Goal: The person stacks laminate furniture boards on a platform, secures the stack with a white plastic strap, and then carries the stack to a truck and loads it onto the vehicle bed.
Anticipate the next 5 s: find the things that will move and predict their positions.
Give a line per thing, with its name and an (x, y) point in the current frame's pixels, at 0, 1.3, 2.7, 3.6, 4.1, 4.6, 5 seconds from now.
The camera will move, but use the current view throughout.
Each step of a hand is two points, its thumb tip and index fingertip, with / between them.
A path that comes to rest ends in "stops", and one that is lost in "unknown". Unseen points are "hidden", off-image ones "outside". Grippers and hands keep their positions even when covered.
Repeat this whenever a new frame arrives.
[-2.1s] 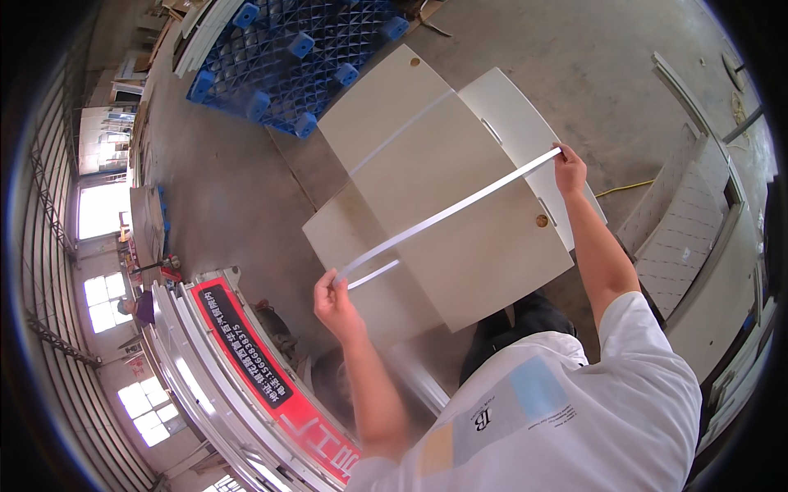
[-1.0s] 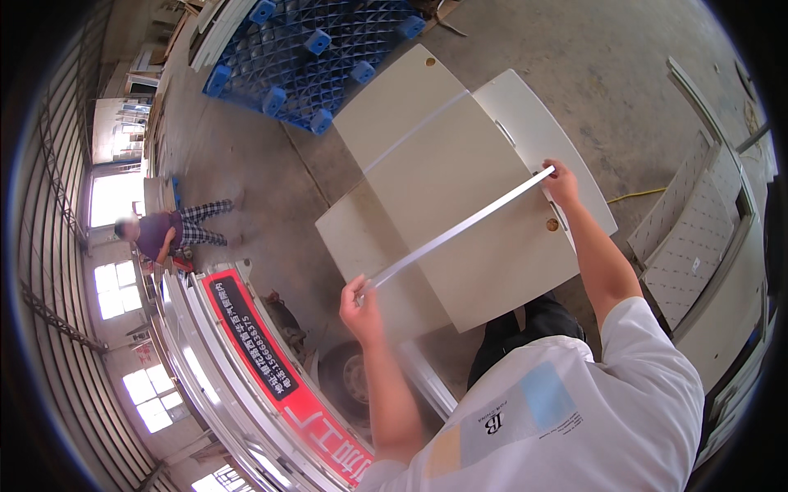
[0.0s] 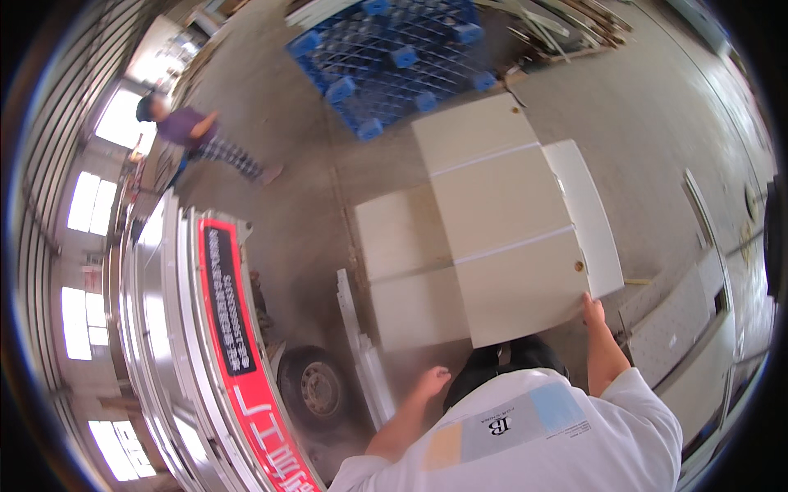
beige laminate board stack with hinge holes: (502, 221) (503, 226) (398, 415) (189, 371) (157, 318) (148, 320) (137, 322)
white plastic strap: (515, 245) (510, 244) (388, 441) (198, 407) (153, 323) (142, 322) (139, 333)
left hand: (451, 374)/(447, 370) (487, 370)/(491, 370) (384, 491)/(400, 485) (236, 473)/(234, 463) (185, 384)/(179, 385) (185, 371)/(174, 374) (174, 384)/(166, 386)
right hand: (585, 295)/(591, 302) (574, 277)/(571, 291) (486, 314)/(482, 316) (233, 281)/(236, 285) (170, 257)/(176, 237) (166, 295)/(163, 260) (160, 317)/(155, 290)

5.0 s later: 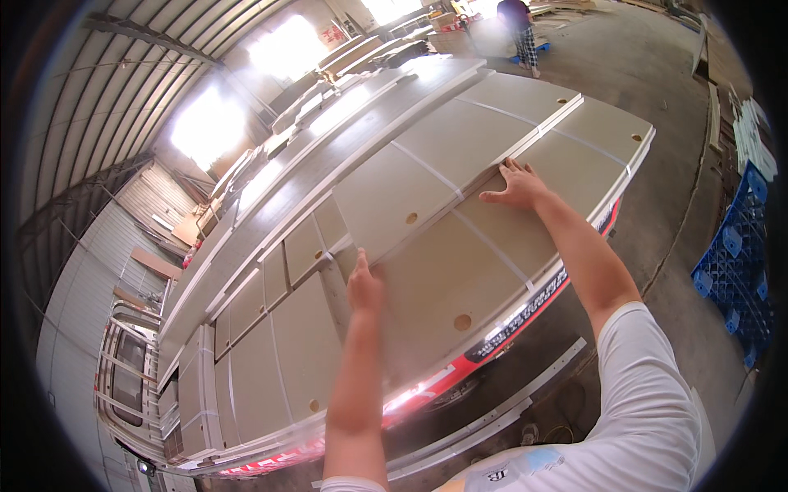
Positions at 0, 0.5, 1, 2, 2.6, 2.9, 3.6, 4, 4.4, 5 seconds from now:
left hand: (380, 267)/(361, 250) (383, 250)/(367, 232) (412, 289)/(401, 263) outside outside unknown
right hand: (485, 199)/(508, 161) (476, 187)/(501, 147) (481, 226)/(500, 185) outside outside outside unknown

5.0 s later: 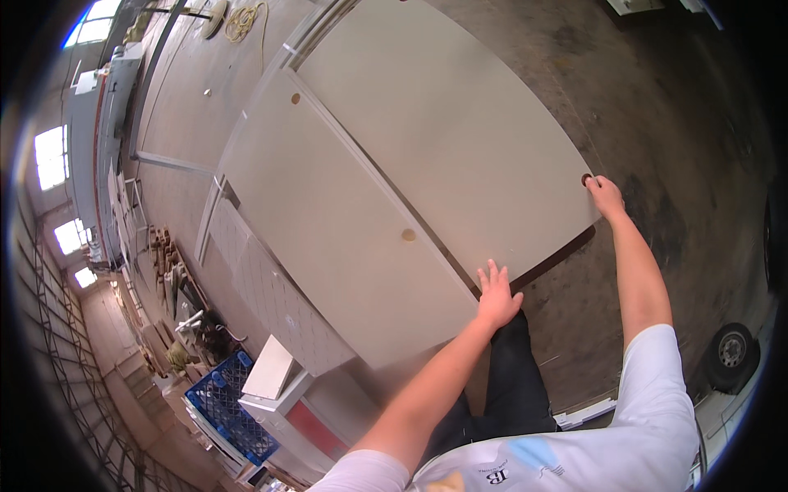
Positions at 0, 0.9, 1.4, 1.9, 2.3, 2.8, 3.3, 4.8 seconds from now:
grey board with printed film: hidden (389, 216) (400, 282) (398, 375) (372, 437) (326, 445) (321, 447) (312, 451)
beige laminate board with hinge holes: (449, 141) (433, 132) stops
left hand: (517, 295)/(501, 266) (412, 215)/(390, 206) (343, 262)/(342, 264) (380, 446)/(376, 435) (400, 464)/(402, 455) (354, 462)/(354, 454) (380, 464)/(387, 457) (410, 381)/(410, 373)
right hand: (589, 177)/(595, 187) (497, 403)/(513, 410) (474, 459)/(487, 463) (598, 404)/(580, 388) (558, 387)/(556, 371) (347, 433)/(360, 422) (355, 454)/(364, 449) (494, 322)/(507, 308)

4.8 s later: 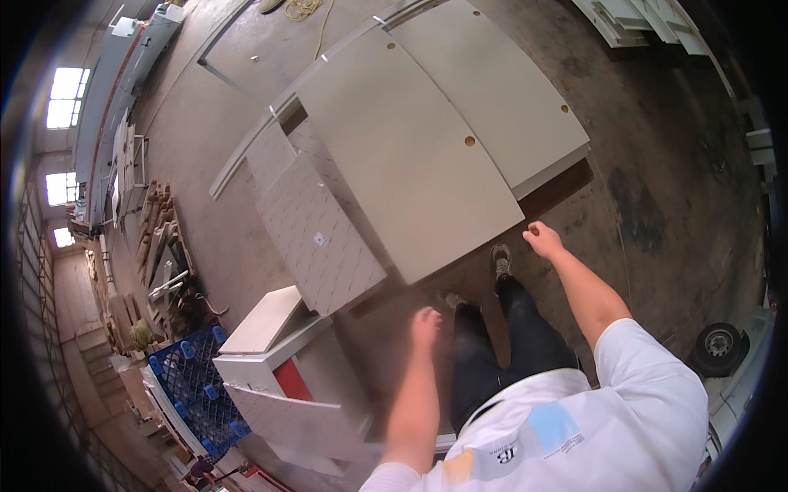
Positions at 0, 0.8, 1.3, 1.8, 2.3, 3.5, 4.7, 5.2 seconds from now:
beige laminate board with hinge holes: (406, 154) (403, 163) (434, 214) (411, 257) (315, 378) (305, 409) (318, 369) (295, 412)
white plastic strap: hidden hidden hidden hidden hidden hidden (319, 440) (264, 475)
left hand: (435, 312)/(433, 307) (415, 272)/(409, 281) (427, 340)/(440, 339) (427, 368)/(440, 371) (410, 437)/(420, 434) (377, 446)/(383, 447) (322, 460)/(329, 464) (281, 467)/(273, 466)
right hand: (525, 233)/(532, 228) (521, 212)/(530, 210) (565, 271)/(563, 282) (559, 256)/(555, 268) (421, 327)/(436, 320) (332, 387)/(339, 375) (310, 355)/(315, 345) (273, 428)/(266, 430)

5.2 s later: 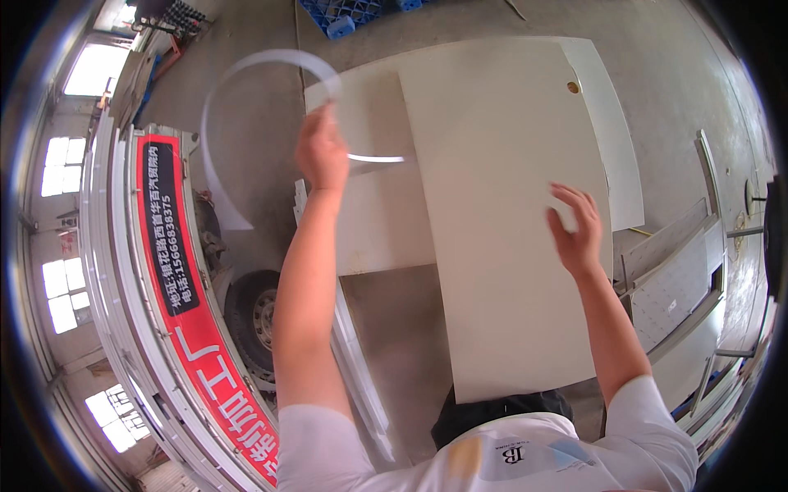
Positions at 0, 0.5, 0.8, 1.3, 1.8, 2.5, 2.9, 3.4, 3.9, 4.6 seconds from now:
white plastic strap: (265, 57) (493, 141) (520, 110) (511, 93) (501, 107) (489, 123) (496, 108) (500, 140) (507, 130) (504, 123)
left hand: (330, 125)/(335, 102) (369, 131)/(376, 116) (357, 128)/(354, 118) (351, 130)/(346, 125) (355, 136)/(351, 125) (369, 133)/(361, 121) (382, 137)/(366, 120) (428, 301)/(408, 290) (460, 369)/(453, 371) (469, 350)/(467, 350)
right hand: (555, 210)/(556, 189) (616, 169)/(613, 170) (666, 155)/(663, 162) (630, 125)/(630, 125) (609, 131)/(610, 131) (590, 134)/(589, 135) (591, 141)/(591, 133) (601, 250)/(602, 241) (589, 344)/(583, 347) (595, 321)/(588, 322)

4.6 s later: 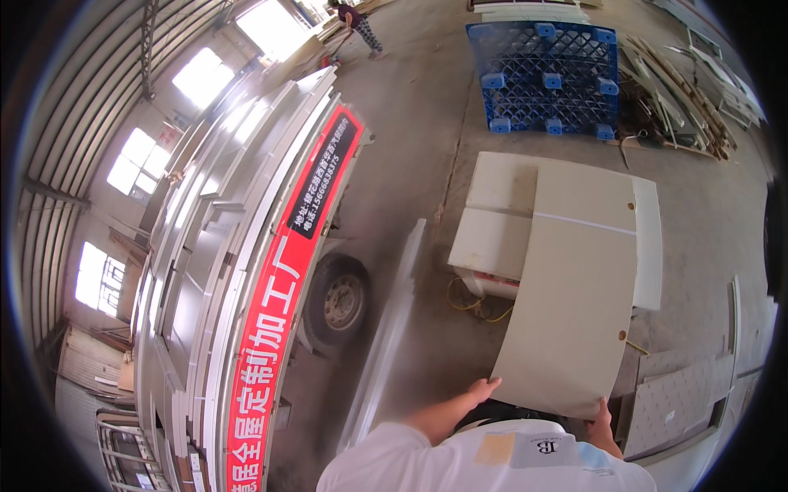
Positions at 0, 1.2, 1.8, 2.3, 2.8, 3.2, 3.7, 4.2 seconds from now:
beige laminate board with hinge holes: (576, 283) (581, 218) (583, 204) stops
white plastic strap: (586, 223) (584, 155) stops
white plastic strap: hidden hidden (485, 227) (467, 126) (578, 208) (589, 203) (580, 218) (591, 233)
left hand: (499, 378)/(495, 385) (517, 297)/(505, 305) (462, 221)/(451, 231) (486, 167)/(491, 159) (514, 162)/(516, 157) (519, 156)/(518, 154) (525, 173)/(524, 165) (541, 239)/(537, 228)
right hand: (604, 397)/(597, 402) (616, 321)/(611, 334) (619, 334)/(627, 336) (573, 222)/(574, 207) (648, 264)/(647, 262) (654, 253)/(654, 248) (633, 255)/(635, 255) (622, 314)/(620, 324)

